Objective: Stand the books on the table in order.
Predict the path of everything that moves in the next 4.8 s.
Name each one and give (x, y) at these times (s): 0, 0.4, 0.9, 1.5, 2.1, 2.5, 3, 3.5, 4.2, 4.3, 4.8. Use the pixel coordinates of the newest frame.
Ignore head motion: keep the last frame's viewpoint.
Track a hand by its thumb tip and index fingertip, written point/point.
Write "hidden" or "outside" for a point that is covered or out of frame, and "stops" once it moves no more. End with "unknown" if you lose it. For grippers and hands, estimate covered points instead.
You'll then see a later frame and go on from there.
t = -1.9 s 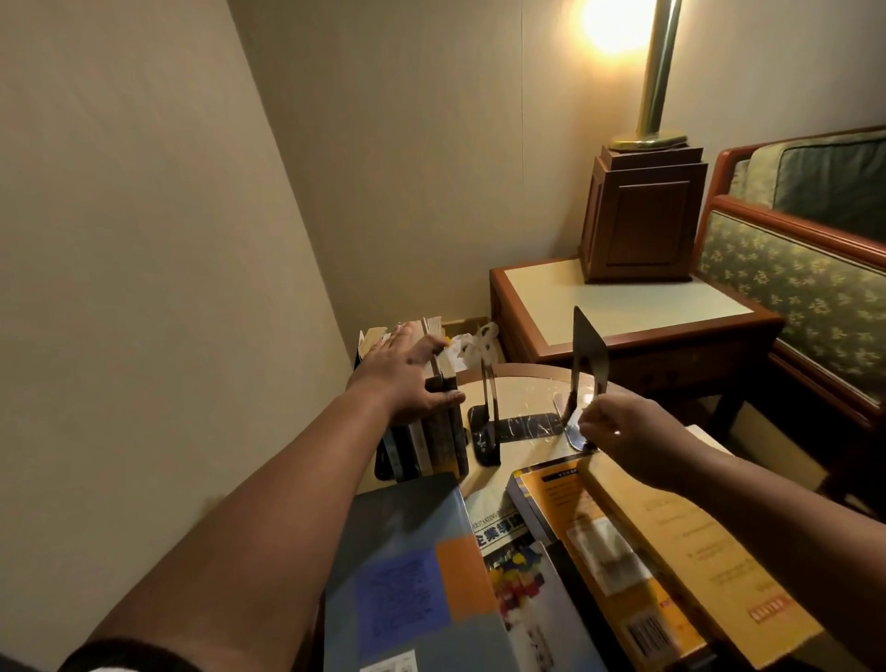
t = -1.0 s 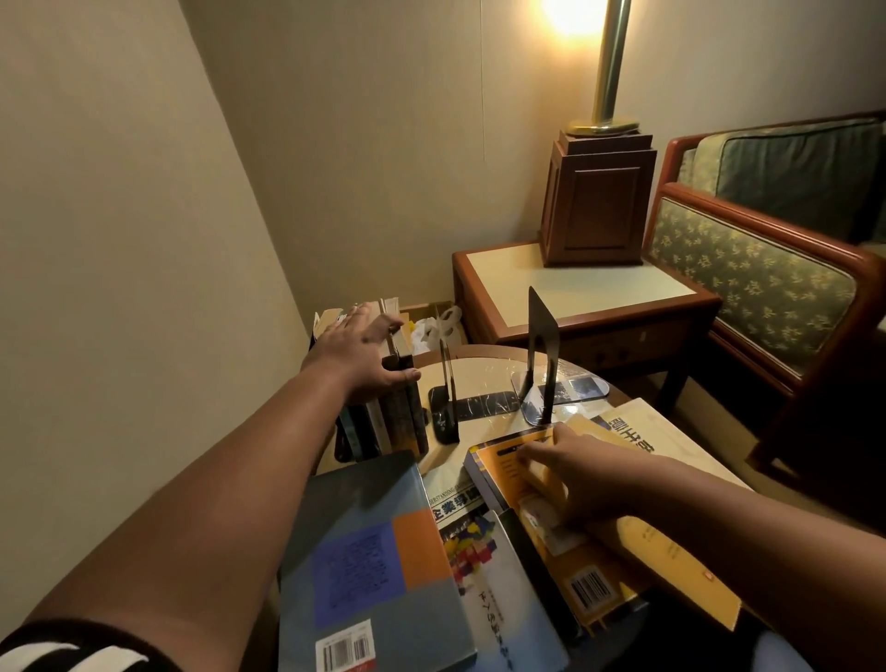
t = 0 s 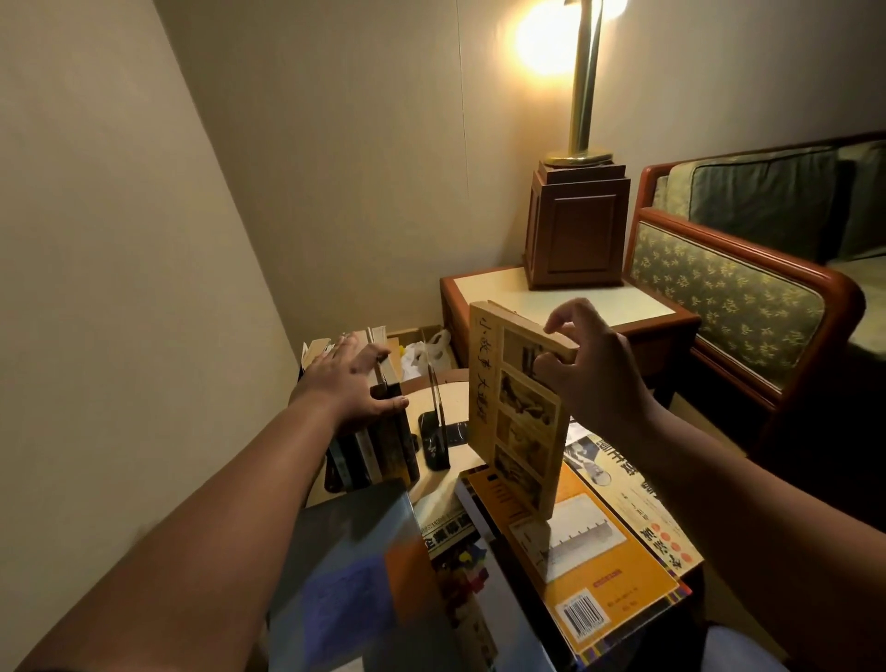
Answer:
tan yellow paperback with picture panels: (518, 405) (529, 406) (490, 291) (406, 318) (399, 406) (398, 396) (399, 407) (410, 412) (405, 419) (405, 419) (413, 415)
cream book with large black Chinese title: (637, 499) (637, 499) (637, 499) (637, 499) (637, 499) (637, 499) (637, 499) (637, 499) (658, 490) (656, 490) (669, 488)
left hand: (405, 402)/(387, 347) (404, 401)/(387, 345) (403, 401)/(385, 346) (406, 400)/(386, 339) (372, 362)/(373, 337) (369, 384)/(377, 329) (414, 403)/(392, 333) (419, 397)/(404, 341) (408, 397)/(391, 342) stops
right hand: (536, 349)/(547, 325) (546, 377)/(522, 357) (520, 255)/(513, 228) (427, 297)/(419, 261) (388, 349)/(382, 368) (394, 334)/(405, 314) (464, 368)/(460, 356) (517, 524)/(520, 481) (594, 497)/(600, 473) (607, 499)/(607, 470) (639, 483)/(637, 465)

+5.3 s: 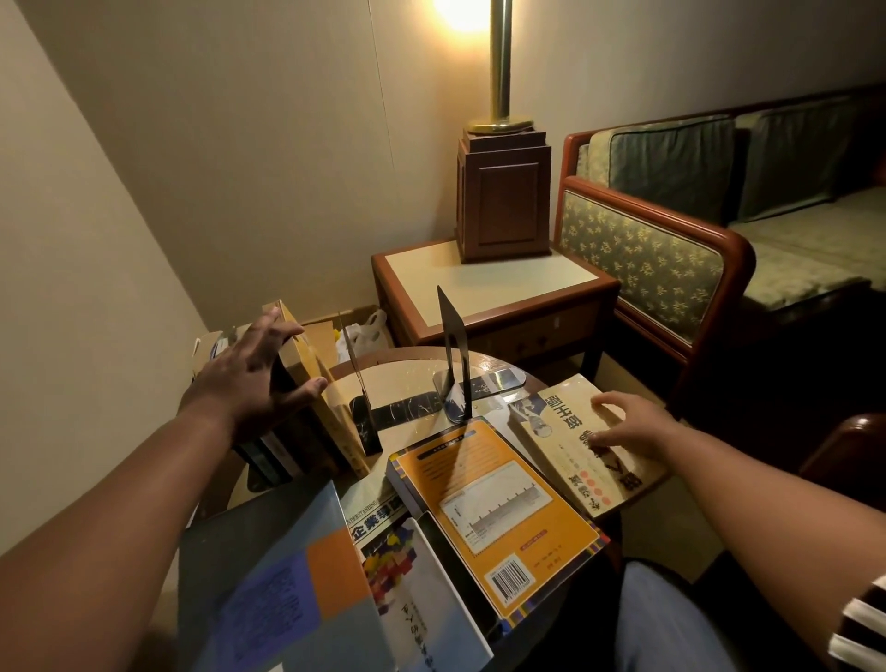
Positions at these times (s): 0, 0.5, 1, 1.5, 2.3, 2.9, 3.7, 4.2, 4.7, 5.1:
tan yellow paperback with picture panels: (325, 402) (324, 402) (322, 404) (327, 403) (327, 400) (328, 404) (325, 410) (337, 404) (339, 420) (339, 420)
cream book with large black Chinese title: (588, 441) (563, 422) (487, 506) (500, 511) (538, 517) (471, 421) (276, 185) (309, 340) (319, 392) (331, 395)
left hand: (321, 382)/(300, 325) (322, 383)/(301, 324) (323, 381)/(301, 326) (323, 381)/(301, 323) (326, 379)/(303, 324) (330, 382)/(304, 325) (327, 381)/(294, 314) (340, 377)/(306, 307) (335, 378)/(304, 308) (339, 375)/(318, 309)
right hand: (586, 443)/(590, 401) (566, 391)/(533, 357) (511, 477)/(504, 435) (485, 467)/(489, 409) (545, 441)/(512, 410) (478, 341)/(451, 314) (297, 128)/(288, 80) (309, 283)/(298, 252) (324, 323)/(320, 336) (354, 402)/(349, 362)

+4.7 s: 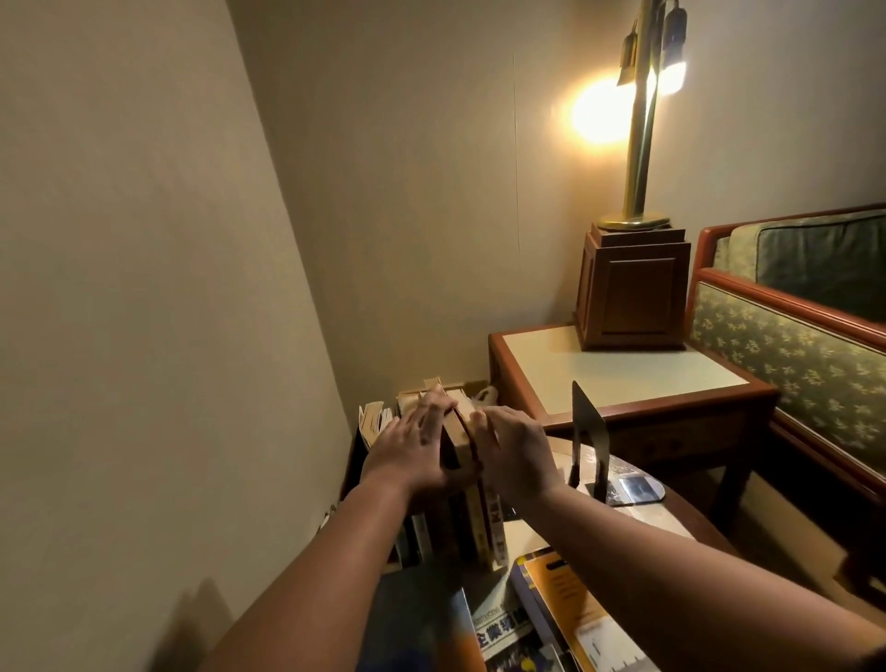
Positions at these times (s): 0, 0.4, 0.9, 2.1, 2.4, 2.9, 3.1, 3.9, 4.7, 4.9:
cream book with large black Chinese title: (486, 492) (486, 493) (483, 507) (486, 510) stops
thick orange book with chart and barcode: (581, 623) (581, 623) (581, 623) outside outside outside outside outside (702, 602) (681, 592)
left hand: (476, 467)/(455, 394) (482, 466)/(467, 397) (497, 472)/(473, 422) (501, 472)/(486, 440) (501, 471)/(489, 454) (495, 469)/(484, 446) (499, 468)/(486, 446) (505, 469)/(492, 453) (503, 469)/(490, 442) (505, 468)/(492, 449)
right hand: (474, 413)/(467, 423) (490, 494)/(487, 450) (493, 519)/(488, 462) (655, 628)/(662, 557) outside/(722, 594) (688, 617)/(665, 536) (691, 617)/(679, 548) (666, 487)/(664, 456) (641, 503)/(592, 435) (629, 482)/(578, 423)

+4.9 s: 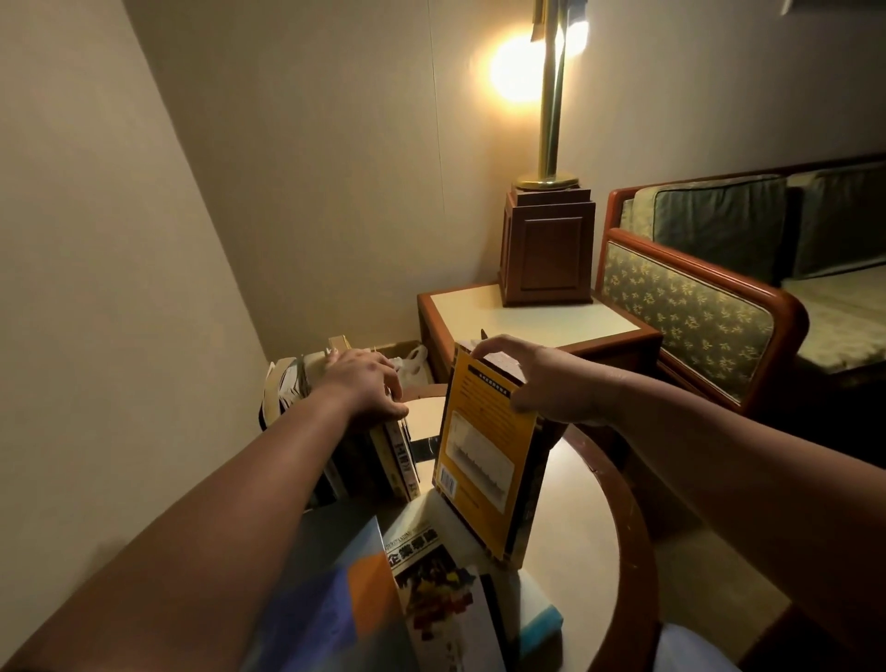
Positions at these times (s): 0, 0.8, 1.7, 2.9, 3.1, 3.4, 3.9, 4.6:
thick orange book with chart and barcode: (491, 457) (422, 401) (408, 410) stops
small white book with colorful blocks: (454, 630) (454, 630) (454, 630) (507, 594) (515, 580) (519, 590) (536, 566) (535, 492)
left hand: (412, 408)/(403, 392) (396, 401)/(395, 369) (409, 404)/(397, 348) stops
right hand: (510, 406)/(469, 359) (408, 354)/(400, 329) (406, 357)/(395, 384) (530, 564)/(520, 519) (535, 557)/(528, 505) (460, 540)/(489, 526) (494, 526)/(496, 490) (538, 454)/(529, 435)

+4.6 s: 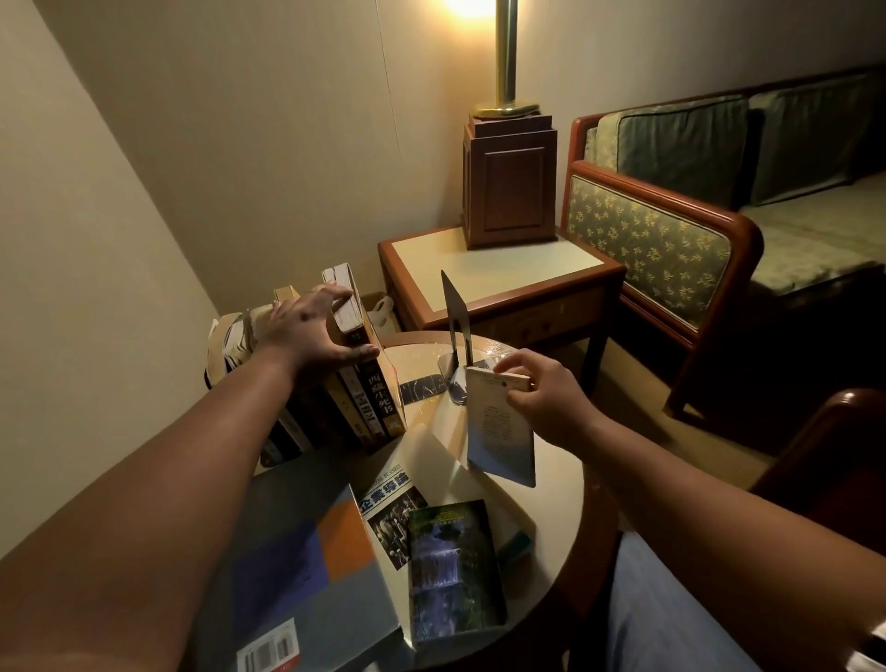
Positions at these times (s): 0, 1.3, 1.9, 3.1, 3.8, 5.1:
small white book with colorful blocks: (500, 427) (395, 378) stops
small dark book with waterfall cover: (455, 568) (455, 568) (455, 568) (503, 506) (504, 449) (409, 402)
right hand: (502, 390)/(492, 372) (405, 348)/(395, 360) (452, 506)/(445, 465) (463, 499)/(450, 455) (506, 428)/(491, 405) (412, 360)/(407, 360)

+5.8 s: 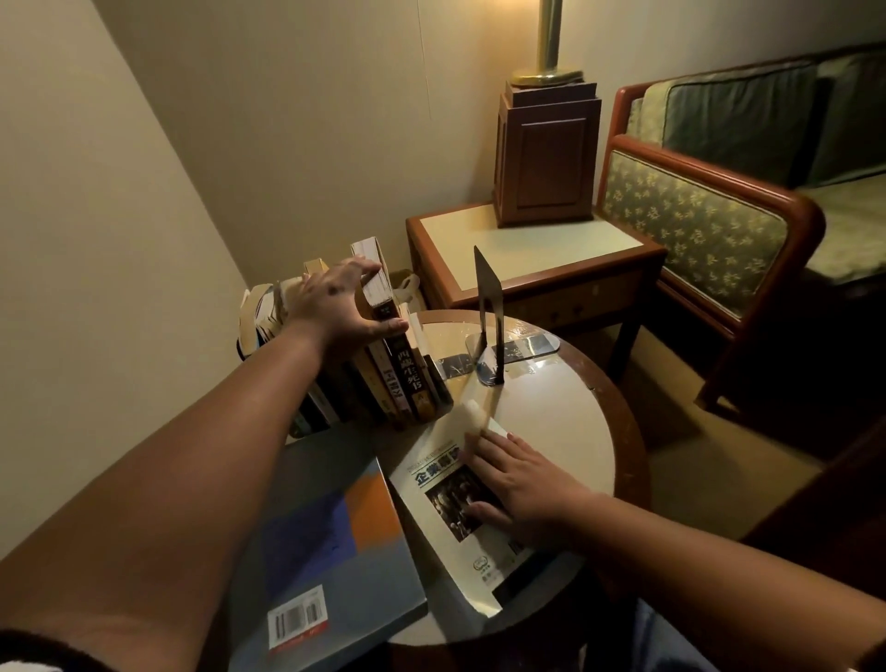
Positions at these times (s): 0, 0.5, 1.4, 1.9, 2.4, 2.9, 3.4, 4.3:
white textbook with city photo and teal band: (473, 506) (538, 466) (515, 489) (521, 485) (504, 499) (519, 507) (530, 382) (503, 361)
right hand: (468, 503)/(458, 443) (531, 460)/(537, 407) (542, 499)/(550, 433) (525, 451)/(542, 395) (524, 434)/(532, 395) (553, 432)/(529, 414) (548, 368)/(525, 333) (512, 335)/(482, 289)

